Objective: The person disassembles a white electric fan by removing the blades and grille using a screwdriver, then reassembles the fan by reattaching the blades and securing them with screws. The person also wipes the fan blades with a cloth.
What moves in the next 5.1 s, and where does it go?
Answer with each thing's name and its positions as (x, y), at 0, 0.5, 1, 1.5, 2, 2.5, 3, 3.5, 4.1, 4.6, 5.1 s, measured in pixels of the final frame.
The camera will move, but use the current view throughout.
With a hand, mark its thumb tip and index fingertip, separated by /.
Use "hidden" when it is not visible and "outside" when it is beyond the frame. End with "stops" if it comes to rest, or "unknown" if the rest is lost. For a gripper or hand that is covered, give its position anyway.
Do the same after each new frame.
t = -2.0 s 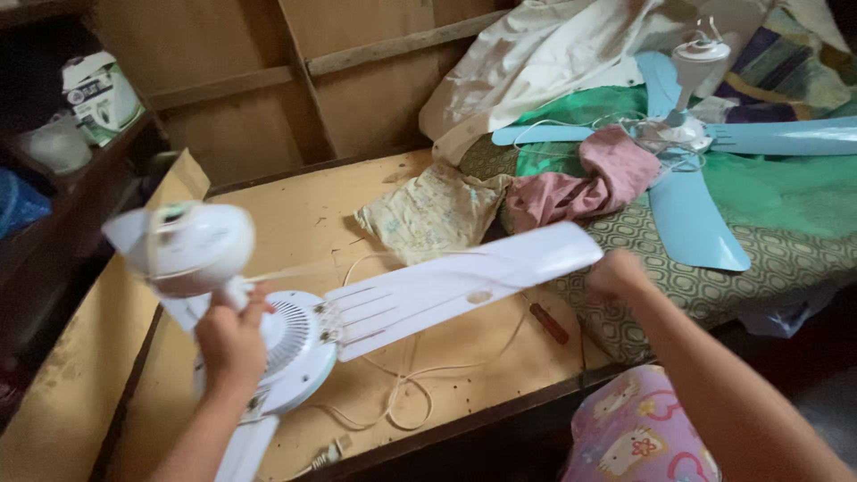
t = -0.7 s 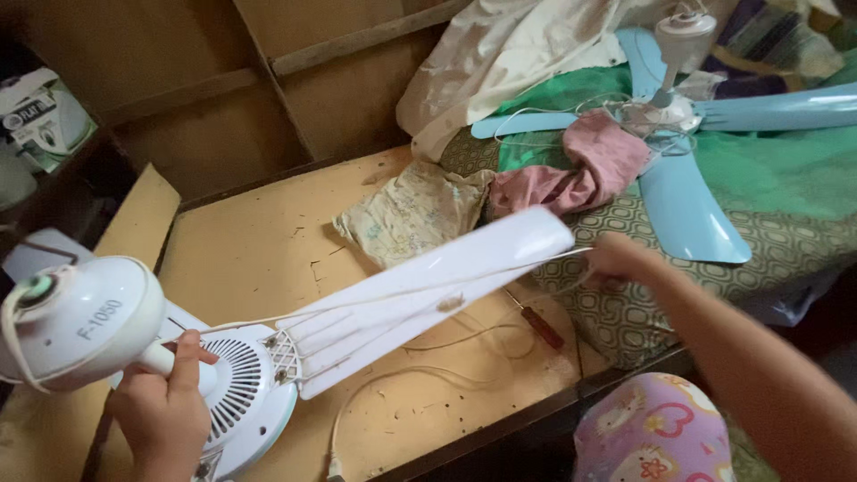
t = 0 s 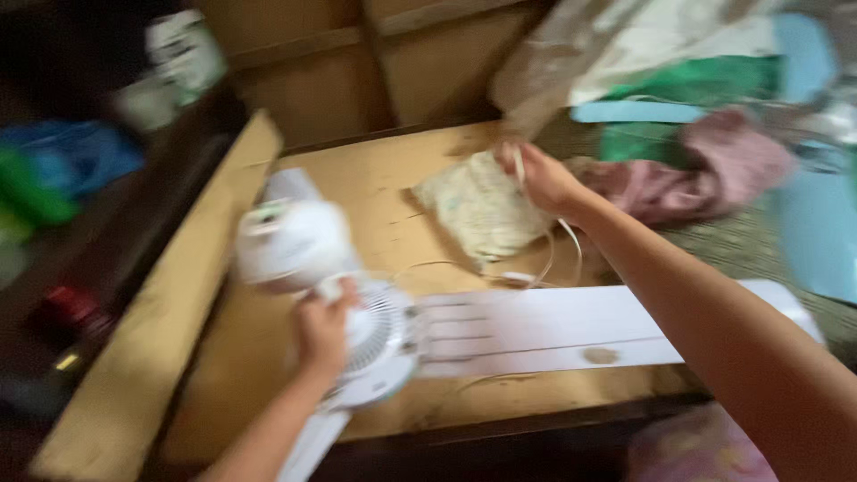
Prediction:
white three-blade fan: (364, 335) (390, 355) (396, 312) (392, 304) (401, 244) (410, 220) (429, 200) (445, 182) (439, 194) (434, 220) (423, 241)
white power cord: (552, 248) (343, 319) stops
left hand: (348, 284)/(355, 308) (376, 298)/(381, 311) (379, 255)/(386, 265) (389, 250)/(396, 258) (318, 382)/(274, 319) (285, 424)/(285, 424) (305, 408)/(303, 394) (333, 323)/(310, 296) (251, 353)/(251, 290) (262, 393)/(243, 326) (258, 402)/(232, 342)
right hand: (508, 155)/(510, 143) (481, 205)/(459, 168) (323, 276)/(346, 174) (362, 268)/(355, 163) (375, 201)/(385, 105) (376, 158)/(410, 85) (376, 140)/(405, 57) (412, 127)/(409, 40) (425, 137)/(421, 50) (419, 165)/(414, 90) (400, 190)/(425, 125)

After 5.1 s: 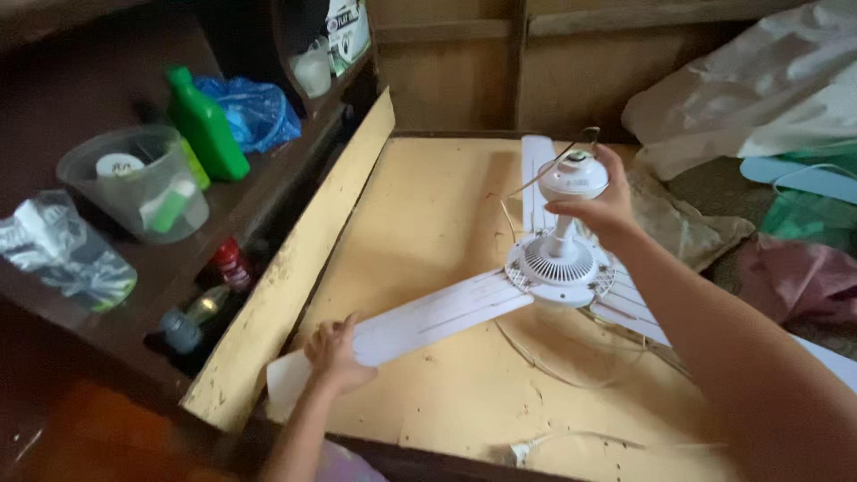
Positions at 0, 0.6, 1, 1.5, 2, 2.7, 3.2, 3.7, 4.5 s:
white three-blade fan: (558, 264) (536, 280) (531, 276) (517, 286) (513, 302) stops
left hand: (368, 375)/(353, 313) (369, 410)/(354, 354) (382, 424)/(362, 370) (382, 440)/(346, 381) (619, 445)/(641, 396) (712, 330)/(756, 300) (744, 364)/(730, 304) outside outside
right hand: (551, 209)/(591, 148) (517, 229)/(551, 169) (508, 229)/(547, 172) (546, 282)/(552, 240) (812, 340)/(819, 308) outside outside outside outside

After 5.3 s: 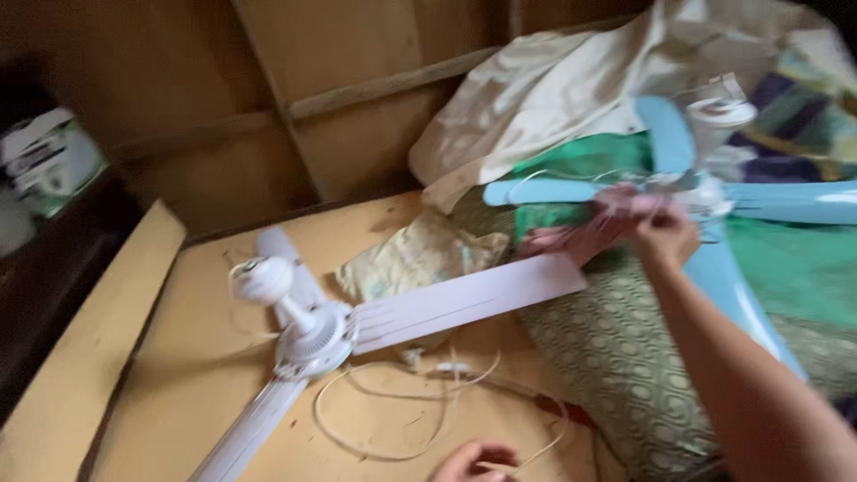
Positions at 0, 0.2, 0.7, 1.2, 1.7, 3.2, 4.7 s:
pink cloth: (619, 218) (646, 134) (392, 312) (379, 446) stops
blue four-blade fan: (696, 195) (696, 195) (696, 195) (696, 195) (696, 195) (668, 233) (523, 256)
left hand: (500, 465)/(509, 445) (441, 436)/(447, 416) (327, 391)/(340, 354) (508, 453)/(493, 401) (581, 385)/(597, 349) (630, 381)/(628, 371) (439, 406)/(444, 396)
right hand: (646, 211)/(648, 215) (653, 129)/(651, 132) (423, 360)/(418, 325) (467, 376)/(406, 390) (565, 339)/(508, 337) (659, 277)/(712, 264) (524, 276)/(548, 279)

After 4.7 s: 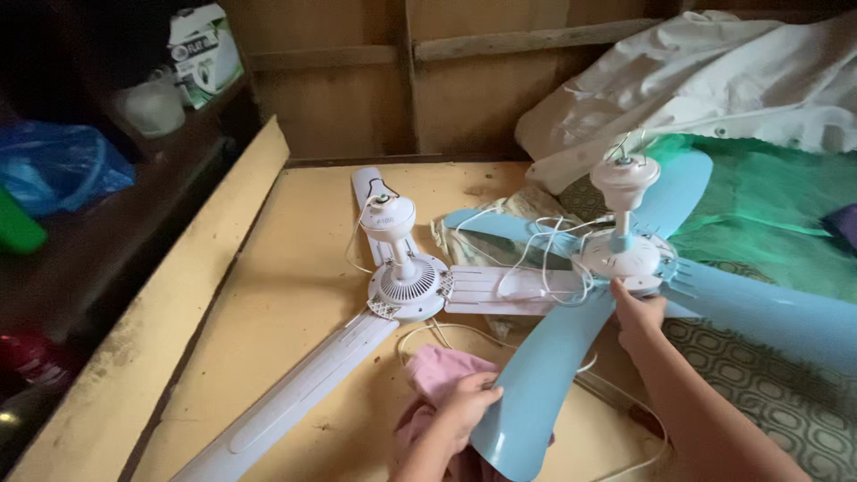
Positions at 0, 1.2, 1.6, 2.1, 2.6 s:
blue four-blade fan: (624, 260) (605, 265) stops
left hand: (505, 388)/(510, 379) (450, 372)/(450, 327) (370, 354)/(425, 332) (427, 341)/(443, 324) (413, 311)/(425, 323)
right hand: (615, 280)/(641, 289) (488, 352)/(486, 316) (539, 333)/(489, 318) (522, 351)/(513, 333) (513, 328)/(505, 334)

